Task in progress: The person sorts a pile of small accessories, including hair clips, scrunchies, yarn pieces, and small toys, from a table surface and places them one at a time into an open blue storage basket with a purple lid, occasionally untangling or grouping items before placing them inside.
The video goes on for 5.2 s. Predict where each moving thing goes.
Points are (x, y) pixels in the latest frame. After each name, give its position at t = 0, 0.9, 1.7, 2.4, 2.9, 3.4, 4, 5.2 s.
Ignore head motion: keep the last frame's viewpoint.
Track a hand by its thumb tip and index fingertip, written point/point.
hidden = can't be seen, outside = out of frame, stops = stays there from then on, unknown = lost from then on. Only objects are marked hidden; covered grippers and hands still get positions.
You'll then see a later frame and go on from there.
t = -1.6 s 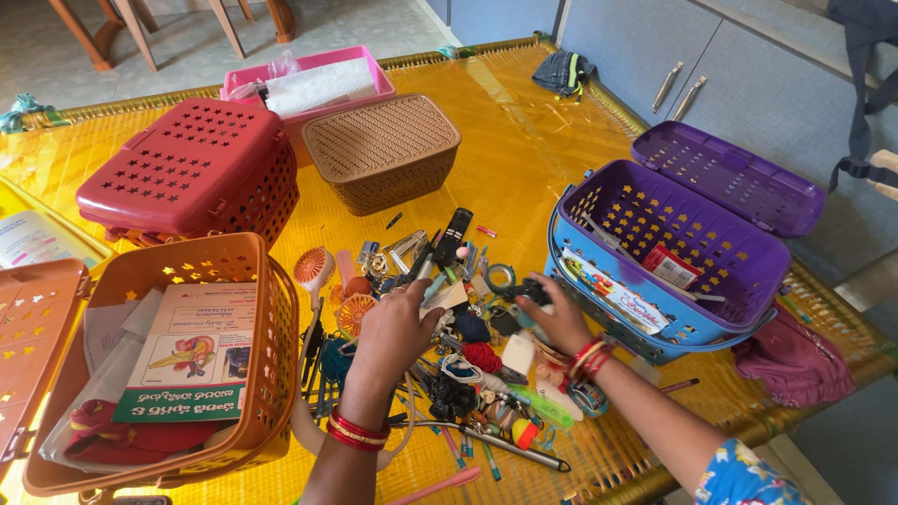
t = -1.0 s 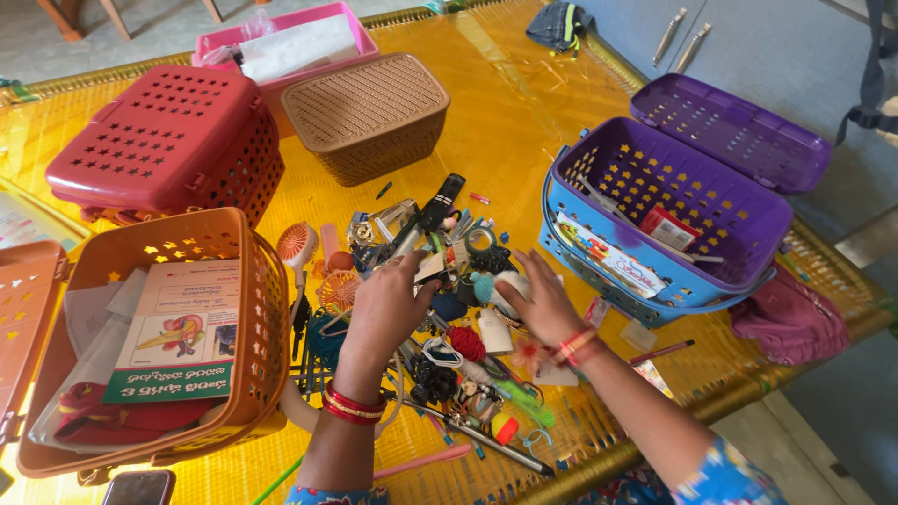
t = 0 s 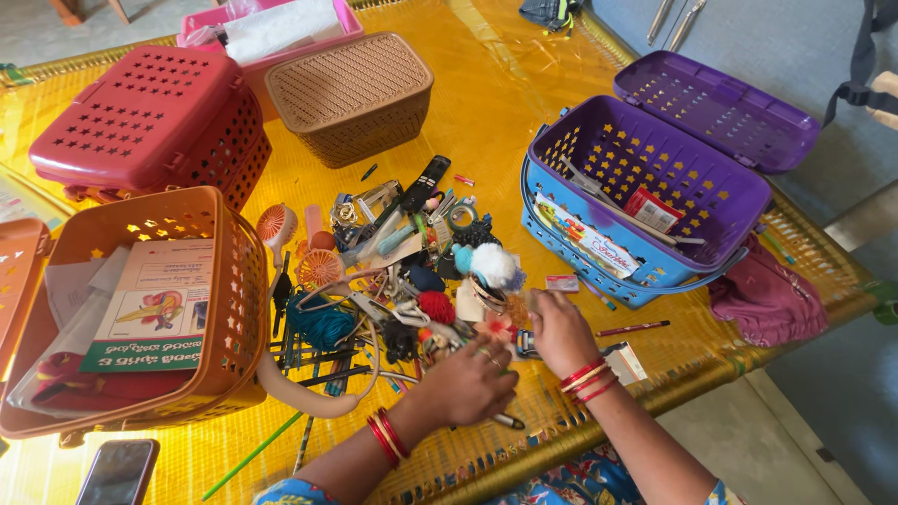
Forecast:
small pink packet: (563, 283) (563, 283) (563, 283) (563, 283) (568, 298) (574, 312) hidden hidden
dark red pencil: (633, 328) hidden (465, 308) (454, 310) (446, 312) (446, 312) hidden hidden
left hand: (511, 397)/(503, 379) (597, 353)/(593, 348) (410, 299)/(417, 295) (467, 299)/(466, 280) (571, 366)/(547, 290) (566, 367)/(550, 299) (556, 350)/(547, 296) (536, 324)/(524, 276)
right hand: (535, 312)/(536, 294) (624, 318)/(618, 307) (491, 303)/(486, 291) (578, 283)/(565, 266) (566, 302)/(553, 280) (570, 314)/(566, 299) (611, 163)/(597, 154) (555, 191)/(546, 165)

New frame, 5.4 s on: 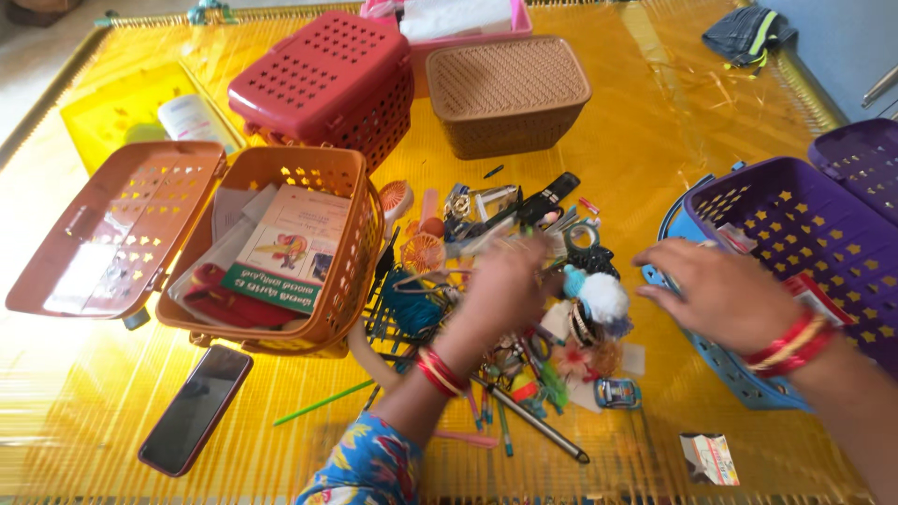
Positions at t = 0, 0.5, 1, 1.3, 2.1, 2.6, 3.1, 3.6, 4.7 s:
white and blue pom-pom hair tie: (598, 295) (596, 285) (631, 330) (619, 313) (674, 268) (835, 315) hidden hidden hidden
left hand: (555, 282)/(554, 246) (508, 239)/(498, 213) (570, 304)/(571, 277) (560, 303)/(563, 283) (575, 294)/(576, 254) (569, 292)/(573, 258) (569, 293)/(574, 262) (539, 267)/(540, 240) (528, 267)/(529, 239)
right hand: (644, 292)/(644, 260) (598, 305)/(598, 268) (625, 307)/(626, 287) (622, 335)/(627, 296) (675, 282)/(688, 206) (834, 312)/(810, 271) (794, 347)/(773, 303) (808, 273)/(798, 257) (599, 317)/(605, 322)

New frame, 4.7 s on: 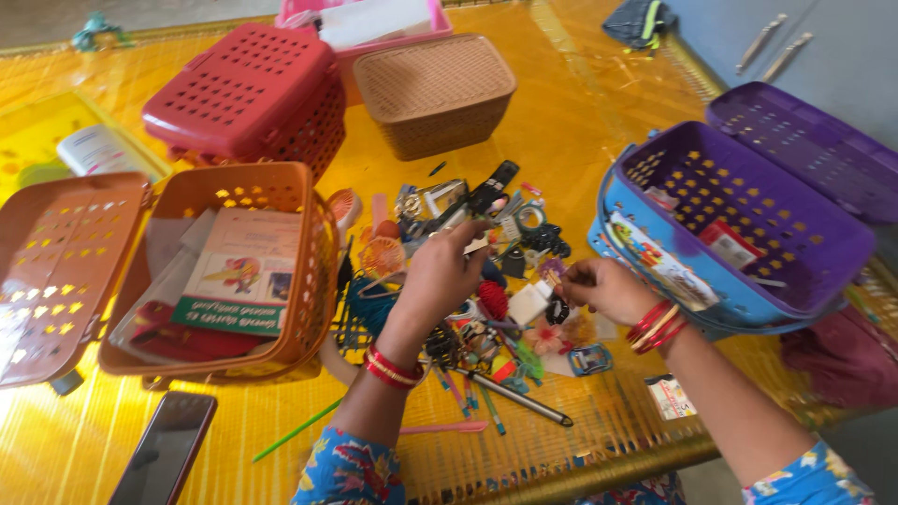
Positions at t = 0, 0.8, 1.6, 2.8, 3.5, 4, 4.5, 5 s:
small blue toy car: (589, 361) (589, 361) (589, 361) (589, 361) (588, 354) (588, 301) (700, 213) (739, 210)
thin gold bangles: (564, 292) (733, 233) hidden (723, 270) stops
left hand: (489, 250)/(486, 225) (501, 260)/(503, 236) (500, 262)/(502, 239) (496, 259)/(493, 236) (517, 281)/(515, 255) (601, 317)/(595, 296) (687, 256)/(672, 212) (691, 275)/(712, 263)
right hand: (558, 289)/(565, 294) (734, 225)/(738, 225) (712, 265)/(716, 269) (608, 327)/(604, 312) (592, 373)/(590, 338) (596, 331)/(602, 283) (698, 236)/(710, 190) (739, 229)/(746, 196)

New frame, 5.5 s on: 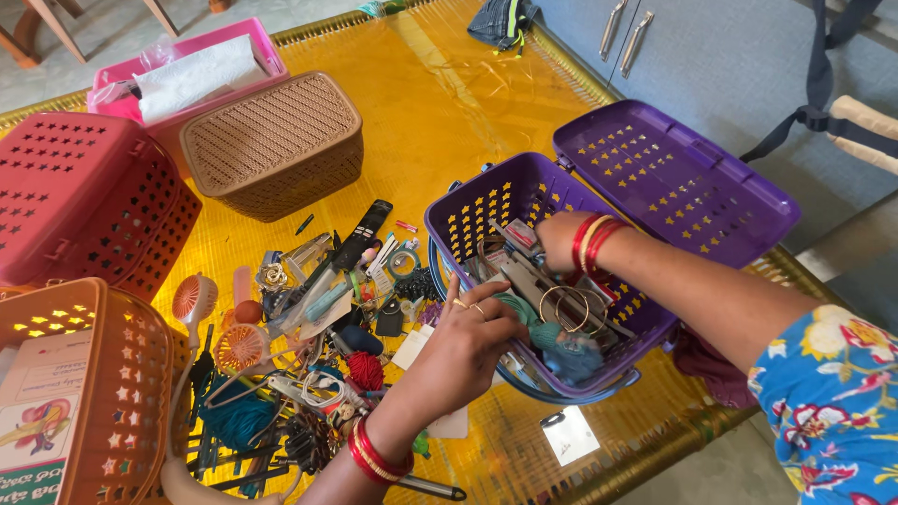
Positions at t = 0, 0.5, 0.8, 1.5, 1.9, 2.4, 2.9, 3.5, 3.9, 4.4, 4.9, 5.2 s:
blue and purple lidded basket: (550, 276) (546, 294) stops
white charger plug: (413, 349) (413, 349) (413, 349) (414, 369) (388, 358) (409, 335) (477, 282) hidden hidden hidden hidden hidden
black coiled hair clip: (417, 286) (417, 286) (417, 286) (417, 286) (417, 286) (417, 286) (417, 286) (417, 286) (417, 286) (417, 286) (407, 301) (403, 304)
left hand: (507, 347)/(522, 343) (452, 325)/(461, 299) (361, 340)/(364, 319) (298, 375)/(294, 354) (352, 372)/(347, 347) (389, 382)/(381, 327) (469, 331)/(437, 277) (473, 326)/(462, 282) (466, 328)/(459, 281) (336, 332)/(325, 299) (247, 352)/(240, 323) (242, 354)/(238, 326)
right hand: (553, 267)/(556, 253) (556, 260)/(553, 255) (507, 261)/(500, 248) (399, 404)/(411, 358) (365, 416)/(386, 363) (376, 400)/(376, 326) (474, 315)/(463, 265) (492, 249)/(489, 244) (495, 251)/(495, 248) (479, 261)/(455, 238) (399, 338)/(397, 308) (406, 302)/(408, 292)

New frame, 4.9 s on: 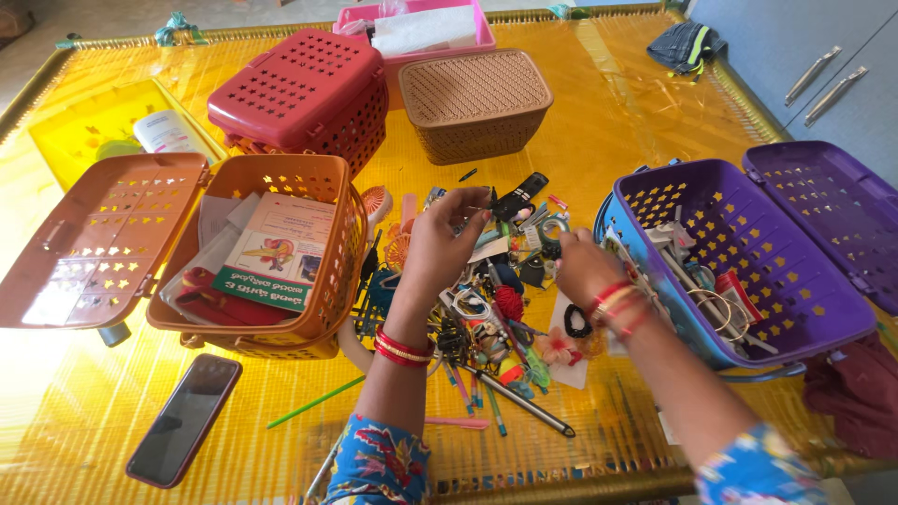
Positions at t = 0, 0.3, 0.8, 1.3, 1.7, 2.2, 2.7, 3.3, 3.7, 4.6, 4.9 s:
black coiled hair clip: (551, 248) (553, 247) (557, 245) (704, 251) (678, 257) (623, 249) hidden hidden hidden hidden hidden
small grey clip: hidden hidden hidden hidden hidden hidden hidden hidden hidden (679, 224) (644, 231)
left hand: (486, 218)/(484, 197) (484, 217)/(482, 198) (505, 229)/(503, 209) (538, 244)/(536, 226) (544, 249)/(543, 231) (544, 252)/(545, 235) (539, 253)/(539, 233) (482, 225)/(476, 206) (480, 223)/(474, 202) (554, 298)/(567, 274) (550, 290)/(564, 282)
right hand: (561, 265)/(564, 242) (558, 245)/(560, 239) (576, 247)/(579, 234) (721, 232)/(719, 223) (695, 239)/(697, 235) (639, 228)/(639, 224) (633, 234)/(630, 229) (530, 228)/(526, 224) (518, 245)/(520, 229) (684, 224)/(683, 207) (648, 233)/(654, 221)

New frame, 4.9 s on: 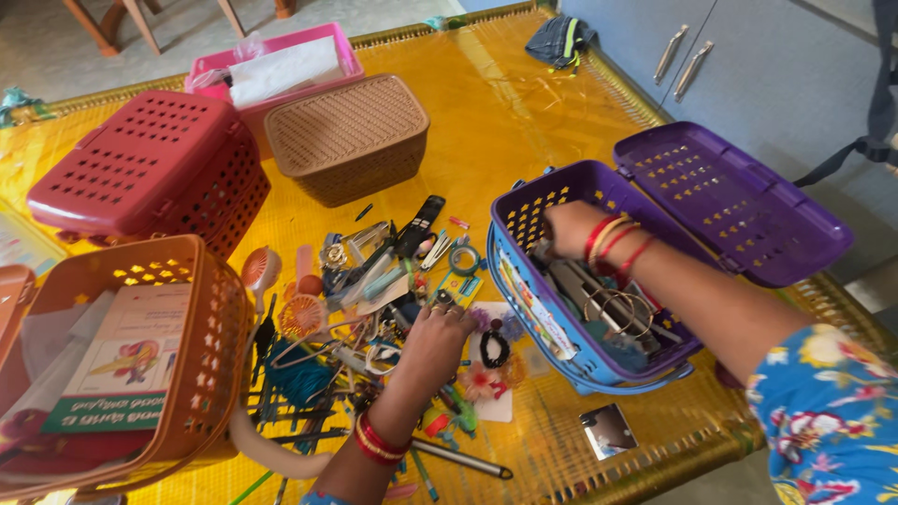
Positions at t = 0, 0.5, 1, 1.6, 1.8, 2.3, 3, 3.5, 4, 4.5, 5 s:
purple flower hair tie: (495, 324) (495, 324) (495, 324) (495, 324) (495, 324) (495, 324) (495, 324) (480, 332) (461, 341) (470, 346) (451, 328)
left hand: (459, 336)/(472, 323) (457, 312)/(461, 286) (468, 317)/(439, 261) (475, 317)/(461, 281) (471, 315)/(463, 288) (458, 311)/(453, 289) (393, 305)/(388, 283) (388, 307)/(381, 281) (437, 350)/(440, 306) (422, 345)/(432, 308) (453, 338)/(451, 309)
right hand: (548, 251)/(553, 236) (528, 246)/(532, 231) (462, 298)/(460, 265) (537, 223)/(544, 210) (525, 245)/(532, 234) (526, 232)/(523, 228) (497, 363)/(498, 334) (501, 346)/(504, 328) (470, 330)/(468, 318) (472, 378)/(473, 350) (465, 330)/(459, 309)

